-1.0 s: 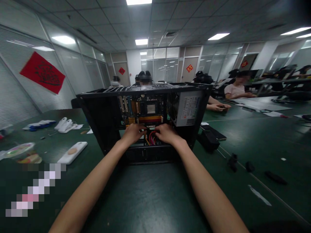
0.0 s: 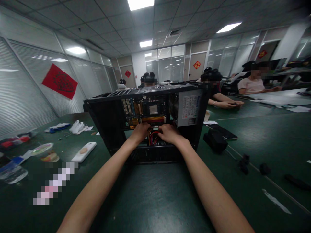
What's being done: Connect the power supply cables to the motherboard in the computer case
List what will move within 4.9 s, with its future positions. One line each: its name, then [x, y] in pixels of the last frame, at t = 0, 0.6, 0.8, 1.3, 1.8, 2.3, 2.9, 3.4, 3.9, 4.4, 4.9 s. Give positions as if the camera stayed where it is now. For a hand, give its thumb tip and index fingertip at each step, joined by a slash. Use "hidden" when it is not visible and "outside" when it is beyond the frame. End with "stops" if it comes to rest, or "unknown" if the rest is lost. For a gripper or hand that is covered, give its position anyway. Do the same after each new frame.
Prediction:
left hand: [150, 130]/[151, 129] [150, 129]/[151, 129] [150, 129]/[150, 128] [150, 129]/[150, 129] [149, 130]/[149, 131] [152, 131]/[151, 134] [152, 131]/[151, 133] [152, 130]/[150, 132] [153, 127]/[149, 130] [153, 126]/[149, 130] [151, 150]/[152, 148]
right hand: [158, 134]/[158, 134] [158, 134]/[158, 134] [158, 134]/[158, 133] [158, 134]/[158, 132] [158, 130]/[156, 129] [158, 131]/[157, 129] [158, 130]/[158, 129] [159, 129]/[159, 128] [159, 130]/[159, 128] [160, 127]/[159, 127] [170, 149]/[172, 146]

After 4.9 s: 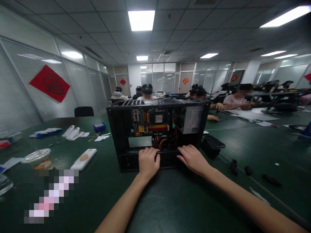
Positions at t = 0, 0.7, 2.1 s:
left hand: [160, 155]/[160, 153] [150, 149]/[151, 157] [146, 142]/[149, 147]
right hand: [176, 154]/[177, 152] [172, 168]/[170, 158] [180, 162]/[186, 161]

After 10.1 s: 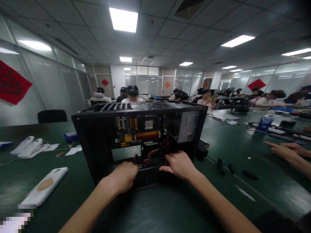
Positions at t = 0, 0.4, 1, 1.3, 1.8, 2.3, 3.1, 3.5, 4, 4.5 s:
black open computer case: [141, 142] [148, 141] stops
multicolored power supply cable bundle: [148, 157] [139, 159] [148, 151] [158, 148] [153, 148] [156, 146] [151, 147] [149, 152] stops
left hand: [131, 175]/[137, 175] [137, 181]/[135, 175] [143, 150]/[146, 137] [150, 141]/[154, 128] [149, 140]/[154, 129] [151, 142]/[151, 126] [147, 139]/[151, 135] [145, 145]/[147, 143] stops
right hand: [158, 166]/[168, 162] [140, 164]/[139, 162] [145, 147]/[146, 151] [154, 134]/[154, 140] [148, 134]/[151, 132] [151, 139]/[148, 129] [156, 141]/[148, 133] [156, 149]/[157, 148] [155, 152]/[155, 150] [155, 152]/[155, 150]

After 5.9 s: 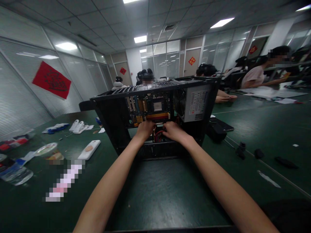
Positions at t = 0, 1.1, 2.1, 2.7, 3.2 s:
black open computer case: [156, 118] [156, 118] [156, 118] [154, 122] [157, 133]
left hand: [154, 126]/[155, 126] [155, 125]/[154, 126] [154, 127]/[153, 130] [145, 138]/[145, 143] [134, 135]/[136, 139]
right hand: [164, 132]/[164, 130] [163, 124]/[162, 124] unknown

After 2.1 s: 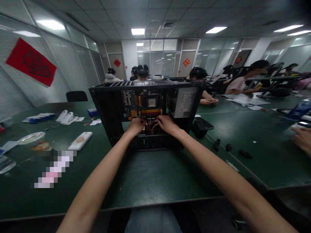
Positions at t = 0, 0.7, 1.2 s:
black open computer case: [148, 115] [148, 116] [150, 126]
left hand: [146, 122]/[145, 124] [138, 131]/[137, 136] [128, 128]/[129, 132]

